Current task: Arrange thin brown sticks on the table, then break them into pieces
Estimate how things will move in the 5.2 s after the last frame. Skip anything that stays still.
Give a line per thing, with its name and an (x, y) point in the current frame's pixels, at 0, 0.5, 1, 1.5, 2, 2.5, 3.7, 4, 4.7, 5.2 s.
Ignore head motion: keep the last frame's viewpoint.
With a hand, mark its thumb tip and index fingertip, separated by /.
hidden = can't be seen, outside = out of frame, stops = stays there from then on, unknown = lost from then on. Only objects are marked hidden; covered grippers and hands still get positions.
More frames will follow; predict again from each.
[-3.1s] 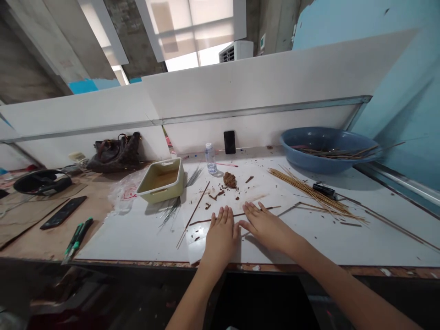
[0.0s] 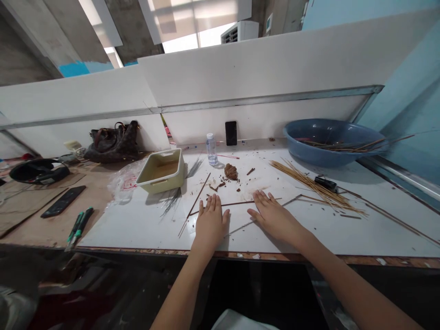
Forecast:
thin brown paste-coated stick: (237, 204) (237, 203) (238, 204) (238, 203) (237, 208) (240, 207) (243, 211) (242, 211) (242, 205) (243, 206)
left hand: (226, 212)/(220, 198) (224, 212)/(220, 199) (223, 214)/(221, 200) (223, 214)/(220, 201) (219, 216)/(220, 205) (220, 191)/(216, 175) (241, 225)/(241, 207) (241, 225)/(238, 208) (238, 216)/(233, 202) (238, 215)/(232, 202)
right hand: (249, 213)/(252, 195) (250, 214)/(254, 197) (251, 215)/(255, 199) (250, 215)/(254, 197) (252, 224)/(255, 202) (253, 226)/(256, 203) (237, 228)/(243, 207) (240, 228)/(245, 207) (241, 220)/(246, 201) (243, 221)/(247, 201)

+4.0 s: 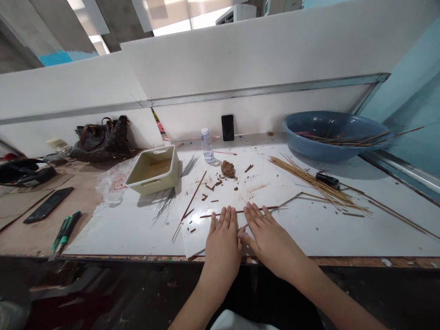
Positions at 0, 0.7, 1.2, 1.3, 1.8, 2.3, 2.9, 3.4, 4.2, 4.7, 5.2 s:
left hand: (238, 227)/(236, 208) (236, 218)/(230, 202) (236, 217)/(230, 202) (235, 216)/(229, 201) (233, 217)/(227, 202) (231, 215)/(225, 201) (231, 221)/(225, 205) (229, 224)/(224, 207) (226, 222)/(221, 206) (225, 222)/(222, 208) (226, 218)/(222, 206)
right hand: (238, 231)/(242, 207) (239, 222)/(244, 201) (241, 223)/(245, 201) (241, 221)/(245, 199) (242, 220)/(247, 199) (244, 218)/(247, 198) (246, 222)/(250, 200) (247, 224)/(251, 202) (249, 220)/(252, 200) (254, 231)/(254, 208) (254, 233)/(253, 206)

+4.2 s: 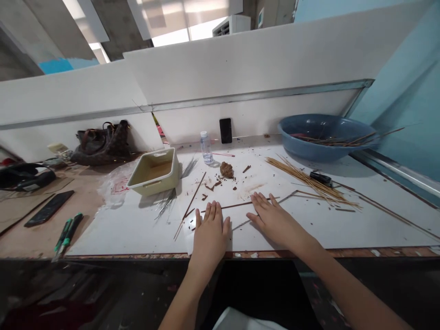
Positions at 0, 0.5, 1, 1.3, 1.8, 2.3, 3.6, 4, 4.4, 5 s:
left hand: (226, 220)/(221, 206) (226, 221)/(222, 207) (226, 217)/(222, 205) (236, 220)/(236, 204) (239, 223)/(240, 206) (236, 219)/(236, 202) (236, 218)/(234, 203) (236, 223)/(233, 205) (236, 225)/(232, 207) (236, 217)/(231, 203)
right hand: (248, 218)/(250, 199) (253, 228)/(253, 206) (253, 230)/(252, 205) (253, 230)/(253, 206) (239, 224)/(241, 202) (237, 215)/(242, 198) (238, 216)/(243, 198) (240, 219)/(243, 201) (240, 224)/(244, 204) (240, 216)/(245, 199)

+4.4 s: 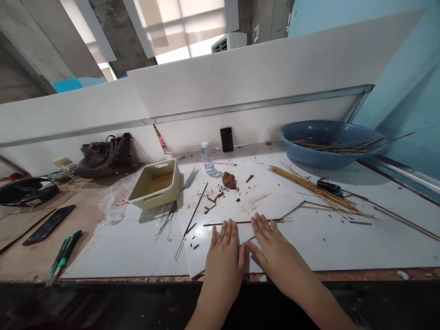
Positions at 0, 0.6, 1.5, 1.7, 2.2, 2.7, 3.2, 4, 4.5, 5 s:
left hand: (241, 241)/(236, 221) (241, 232)/(235, 216) (241, 243)/(234, 221) (238, 229)/(232, 214) (236, 229)/(231, 213) (235, 230)/(230, 213) (233, 229)/(228, 214) (232, 237)/(226, 219) stops
right hand: (245, 240)/(249, 217) (245, 231)/(250, 211) (250, 247)/(252, 221) (248, 232)/(251, 211) (249, 230)/(250, 209) (249, 230)/(251, 210) (252, 229)/(254, 209) (256, 237)/(257, 214) (254, 234)/(259, 211) (257, 238)/(260, 213)

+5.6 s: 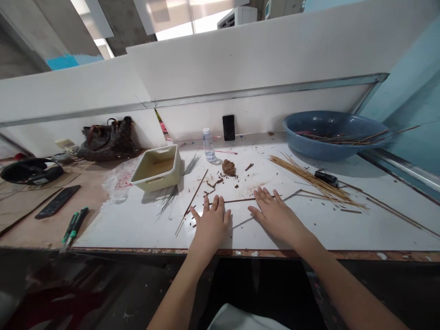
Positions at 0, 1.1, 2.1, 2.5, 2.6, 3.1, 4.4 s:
left hand: (226, 213)/(223, 199) (226, 215)/(225, 198) (222, 222)/(222, 206) (218, 215)/(218, 201) (212, 215)/(212, 201) (201, 207)/(207, 211) (225, 194)/(228, 199)
right hand: (250, 211)/(254, 193) (250, 212)/(255, 195) (252, 216)/(255, 196) (252, 217)/(255, 197) stops

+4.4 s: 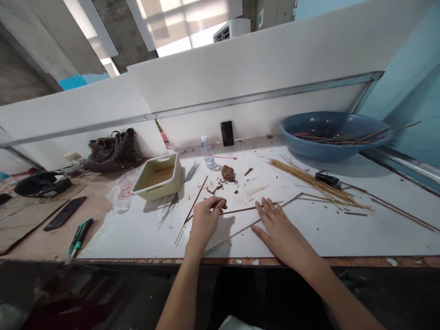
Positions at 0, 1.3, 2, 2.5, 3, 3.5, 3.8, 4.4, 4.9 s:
thin brown paste-coated stick: (241, 210) (242, 211) (242, 211) (242, 211) (239, 211) (241, 210) (240, 208) (238, 199) (239, 203)
left hand: (223, 200)/(227, 205) (224, 206)/(238, 192) unknown
right hand: (251, 225)/(255, 202) (223, 175)/(230, 164) (233, 170)/(229, 160) (268, 180)/(275, 161) (237, 237)/(230, 221) (238, 225)/(236, 219) (233, 225)/(230, 211) (233, 221)/(232, 203) (247, 219)/(242, 211)

